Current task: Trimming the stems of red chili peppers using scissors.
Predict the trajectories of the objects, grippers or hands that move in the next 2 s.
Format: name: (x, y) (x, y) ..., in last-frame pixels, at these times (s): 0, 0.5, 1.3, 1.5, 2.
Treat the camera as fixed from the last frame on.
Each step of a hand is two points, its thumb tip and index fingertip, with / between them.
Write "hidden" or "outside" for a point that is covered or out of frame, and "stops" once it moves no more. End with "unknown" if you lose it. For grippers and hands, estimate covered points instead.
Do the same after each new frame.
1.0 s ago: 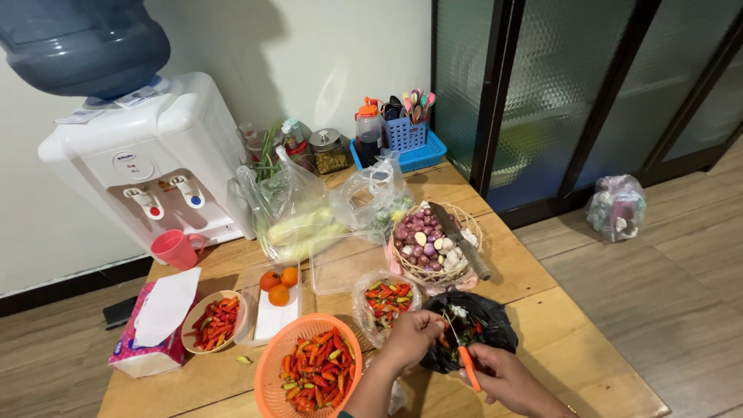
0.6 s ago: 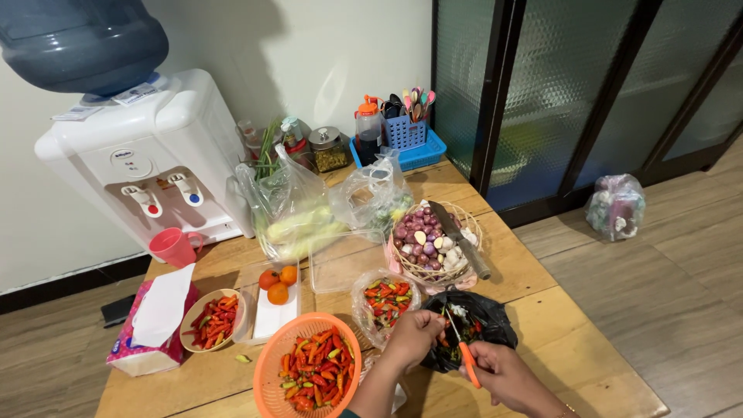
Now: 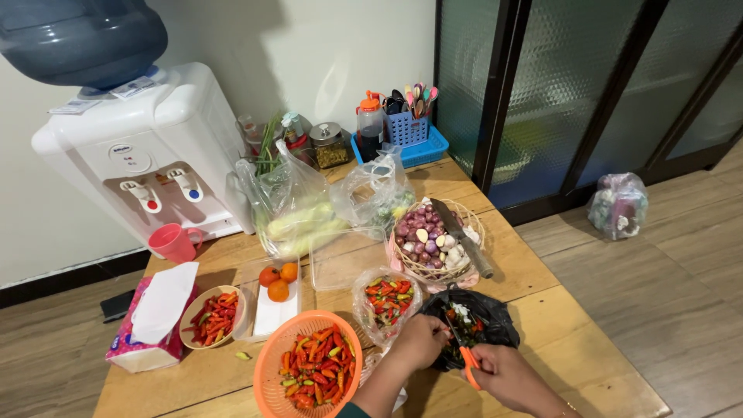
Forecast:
left hand: (445, 333)/(446, 335) (334, 340)/(326, 346) (373, 293)/(372, 287) (379, 295)/(384, 284) (414, 296)/(411, 292)
right hand: (466, 374)/(475, 375) (468, 366)/(473, 369) (470, 363)/(468, 358) (469, 363)/(472, 362) (475, 361)/(479, 360)

